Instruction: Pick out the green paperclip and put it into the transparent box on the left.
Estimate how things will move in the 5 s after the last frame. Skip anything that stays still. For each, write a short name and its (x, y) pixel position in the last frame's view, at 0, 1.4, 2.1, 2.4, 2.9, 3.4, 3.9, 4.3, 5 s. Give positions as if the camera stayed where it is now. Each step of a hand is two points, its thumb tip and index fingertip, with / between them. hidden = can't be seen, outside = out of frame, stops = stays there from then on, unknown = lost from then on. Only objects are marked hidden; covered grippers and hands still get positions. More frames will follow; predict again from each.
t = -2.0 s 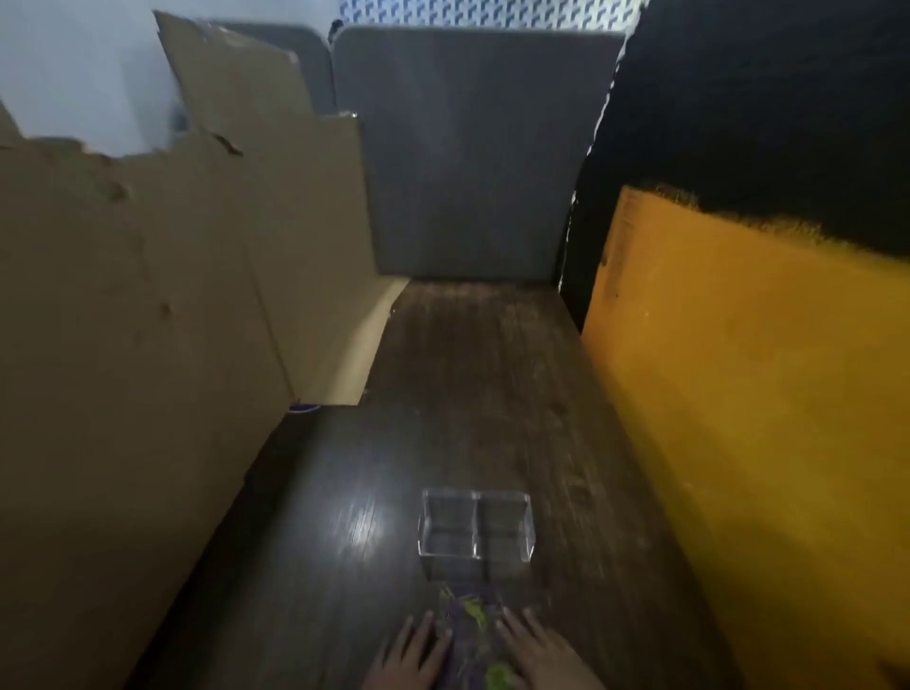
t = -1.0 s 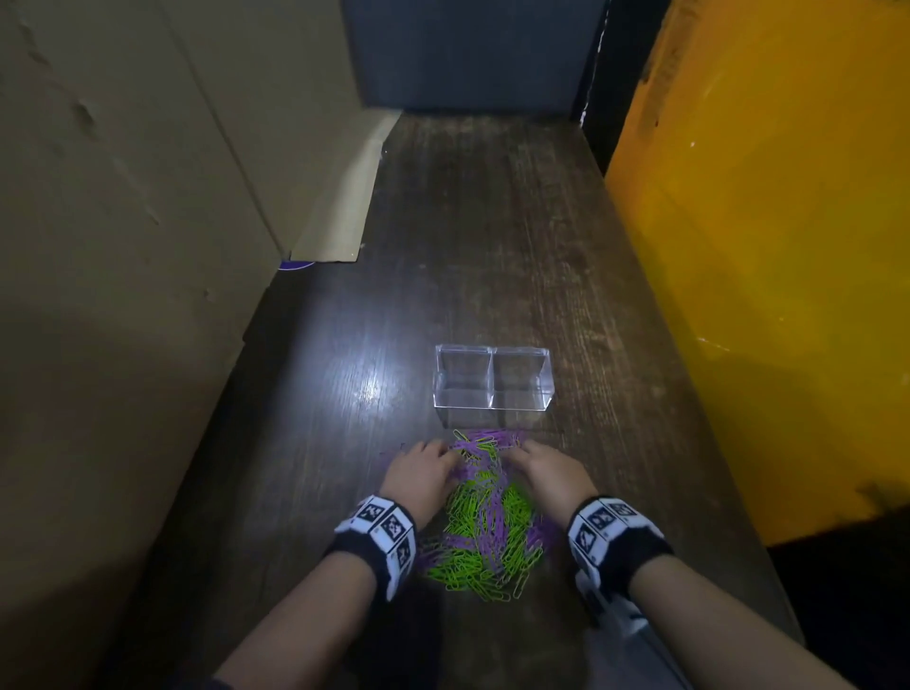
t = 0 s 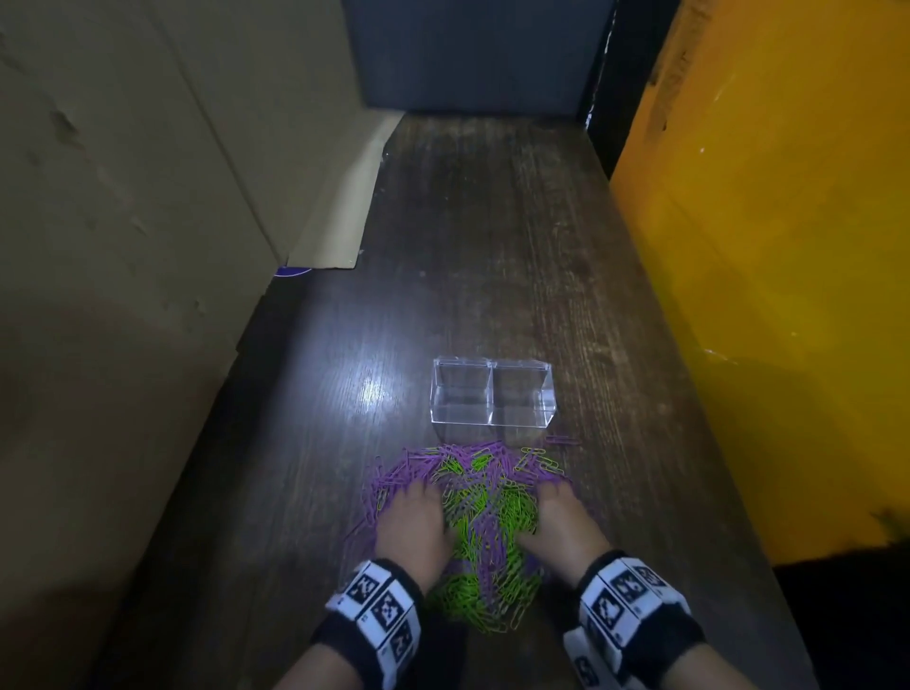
bunch of green paperclips: hidden (534, 502) hidden hidden hidden (540, 519) (560, 539) (560, 537) hidden
left hand: (457, 520)/(437, 482) (431, 481)/(448, 473) (454, 557)/(438, 551) (443, 548)/(426, 523) (449, 531)/(438, 509) (423, 490)/(425, 514) (417, 486)/(434, 491) (418, 510)/(435, 485) (444, 515)/(438, 510)
right hand: (511, 528)/(533, 483) (525, 488)/(525, 493) (519, 516)/(545, 536) (504, 559)/(544, 525) (517, 535)/(530, 521) (530, 523)/(540, 533) (526, 508)/(533, 521) (538, 521)/(532, 520) (516, 495)/(501, 501)

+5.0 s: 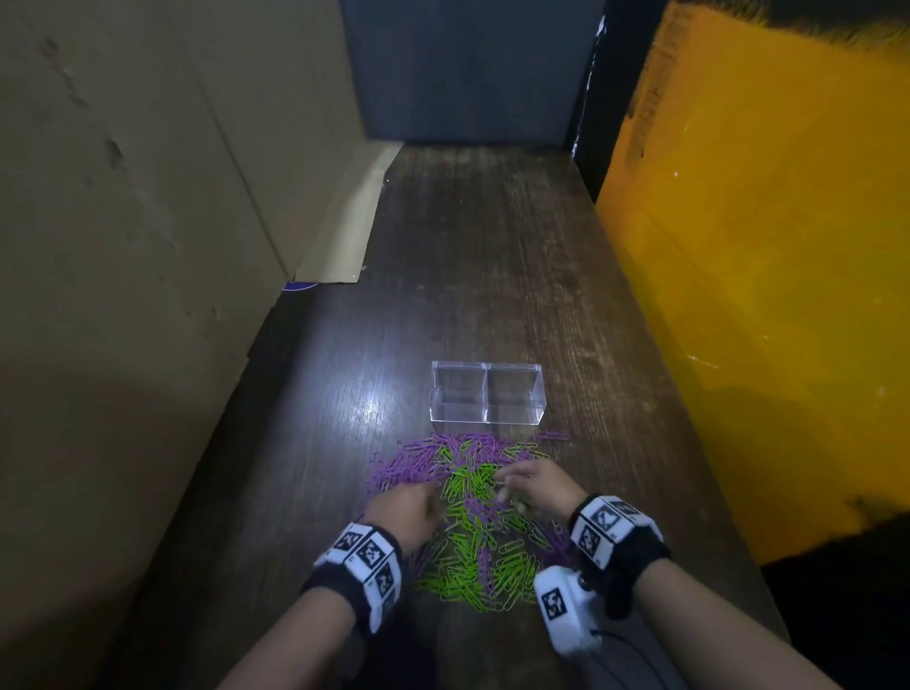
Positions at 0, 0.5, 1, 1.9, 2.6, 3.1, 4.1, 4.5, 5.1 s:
bunch of green paperclips: hidden hidden (497, 455) hidden (457, 399) (457, 399) hidden hidden hidden
left hand: (443, 504)/(437, 501) (459, 476)/(439, 460) (425, 464)/(425, 469) (380, 452)/(385, 473) (388, 432)/(394, 432) (472, 370)/(465, 381) (421, 477)/(426, 469) (400, 462)/(413, 455) (407, 447)/(422, 454)
right hand: (510, 483)/(495, 489) (464, 483)/(490, 458) (489, 456)/(490, 465) (462, 369)/(472, 376) (472, 356)/(463, 362) (540, 480)/(531, 483) (510, 460)/(508, 444) (518, 452)/(515, 453) (537, 453)/(525, 464)

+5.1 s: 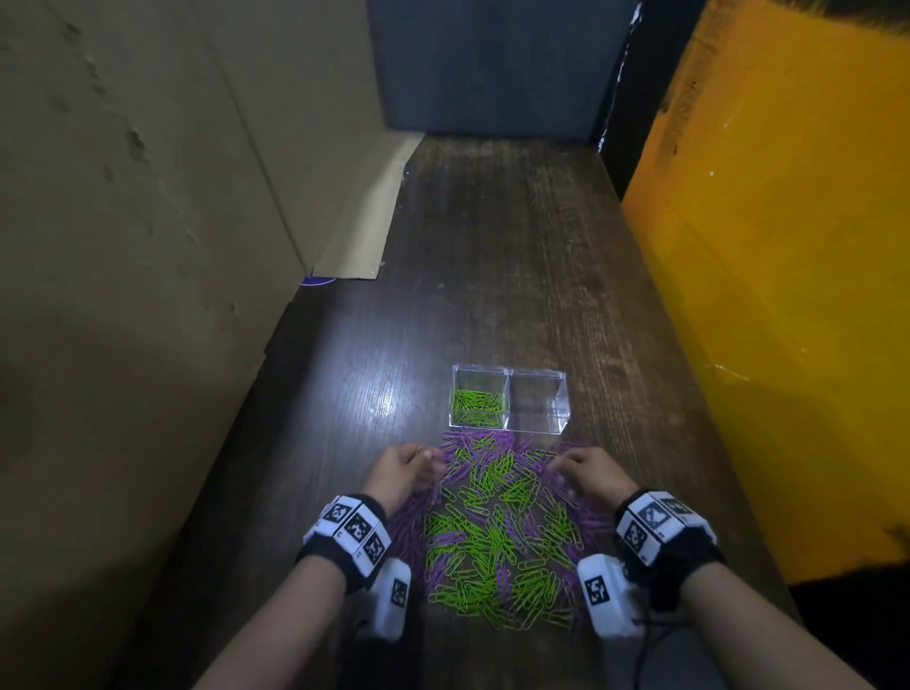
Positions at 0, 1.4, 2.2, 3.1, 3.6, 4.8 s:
left hand: (425, 453)/(441, 462) (471, 451)/(455, 458) (469, 467)/(445, 462) (446, 473)/(441, 465) (448, 480)/(443, 472) (426, 445)/(427, 463)
right hand: (560, 466)/(548, 477) (519, 447)/(504, 439) (506, 441)/(498, 435) (490, 468)/(475, 445) (474, 483)/(490, 453) (538, 454)/(538, 457)

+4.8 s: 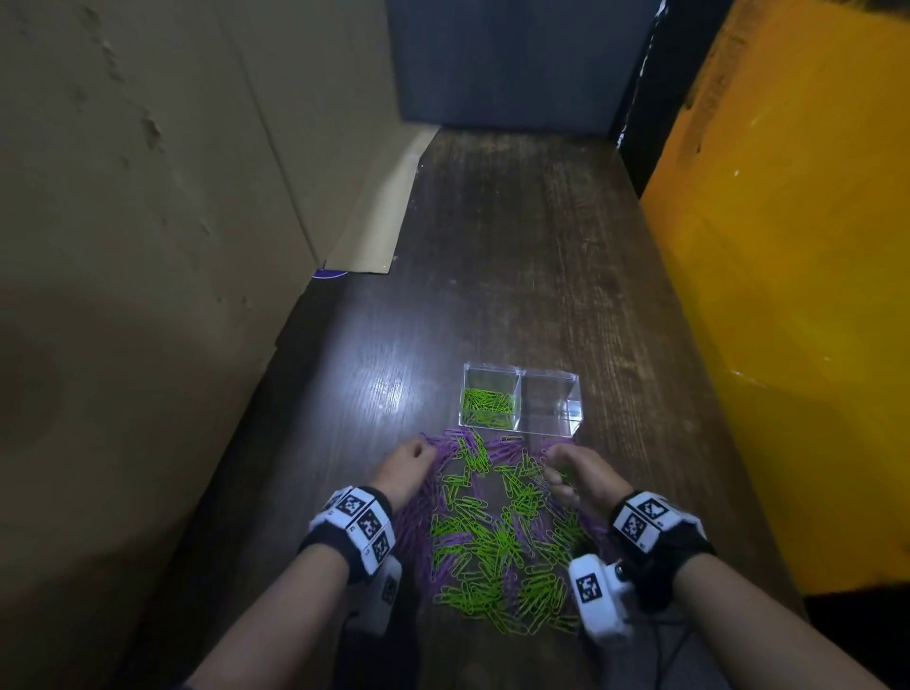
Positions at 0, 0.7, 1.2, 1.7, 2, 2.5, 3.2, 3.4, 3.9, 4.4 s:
bunch of green paperclips: (564, 477) hidden hidden hidden (536, 475) hidden hidden hidden (565, 475) hidden
left hand: (435, 445)/(436, 463) (448, 458)/(439, 461) (434, 445)/(427, 463) (423, 445)/(421, 471) (419, 455)/(438, 462) (469, 551)/(457, 494) (468, 501)/(463, 490) (466, 493)/(459, 480) (469, 465)/(457, 492) (444, 455)/(441, 481)
right hand: (549, 458)/(549, 461) (495, 455)/(488, 463) (467, 452)/(486, 441) (504, 437)/(509, 456) (520, 444)/(514, 455) (547, 485)/(550, 502) (496, 493)/(517, 469) (502, 499)/(508, 477) (541, 441)/(551, 463) (546, 468)/(546, 481)

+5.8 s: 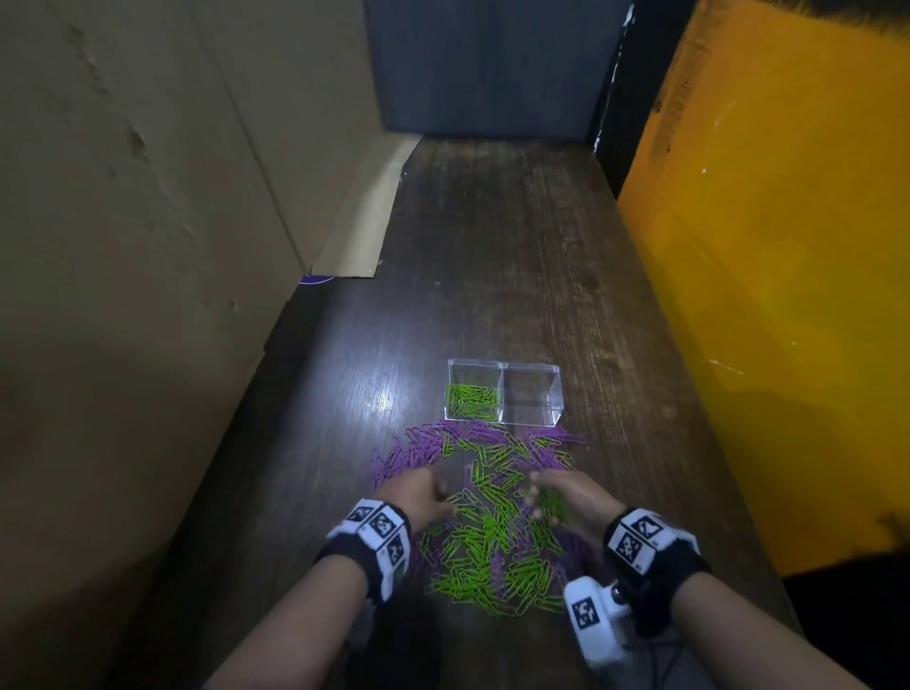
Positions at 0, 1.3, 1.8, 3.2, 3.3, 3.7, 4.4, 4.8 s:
bunch of green paperclips: (550, 504) hidden hidden (552, 478) (549, 480) (545, 492) (473, 390) hidden
left hand: (456, 505)/(444, 500) (488, 505)/(490, 506) (455, 489)/(453, 471) (453, 445)/(443, 465) (460, 444)/(456, 467) (435, 451)/(446, 466) (429, 406)/(433, 421) (478, 353)/(495, 364)
right hand: (528, 474)/(530, 490) (524, 520)/(523, 505) (492, 534)/(513, 488) (523, 448)/(539, 466) (516, 456)/(535, 465) (513, 475)/(513, 480) (498, 363)/(494, 367) (569, 465)/(558, 464)

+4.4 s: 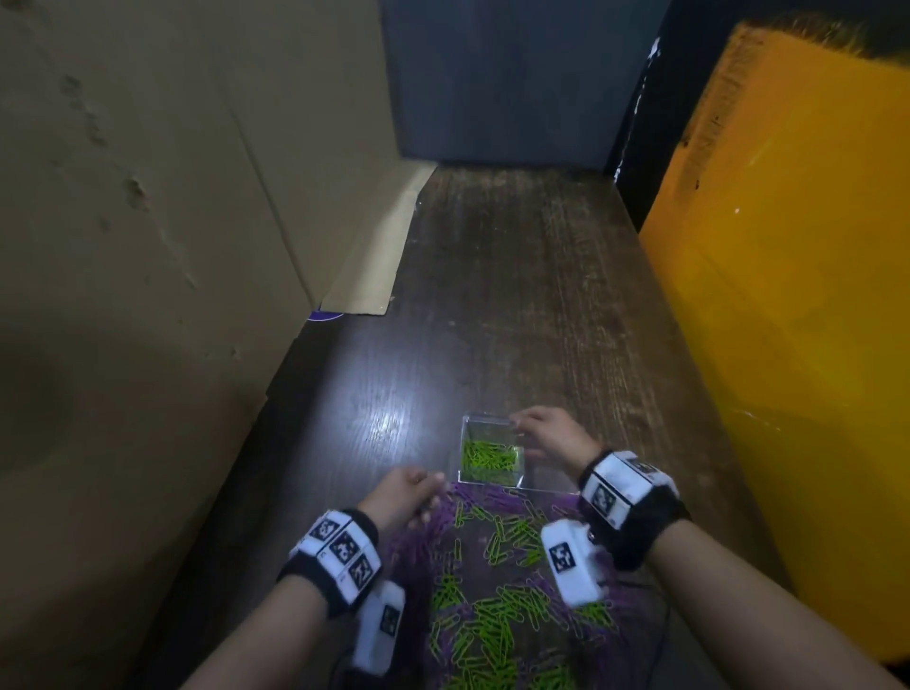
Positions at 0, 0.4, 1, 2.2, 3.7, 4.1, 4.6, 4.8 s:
left hand: (443, 473)/(447, 492) (497, 412)/(515, 426) (446, 541)/(446, 498) (460, 511)/(461, 510) (457, 495)/(446, 513) (493, 504)/(495, 509) (505, 497)/(512, 484) (498, 509)/(491, 502)
right hand: (520, 426)/(514, 427) (598, 545)/(586, 546) (592, 539)/(581, 505) (582, 543)/(582, 549) (545, 511)/(543, 515) (539, 526)/(530, 533) (602, 542)/(609, 540) (597, 540)/(602, 540)

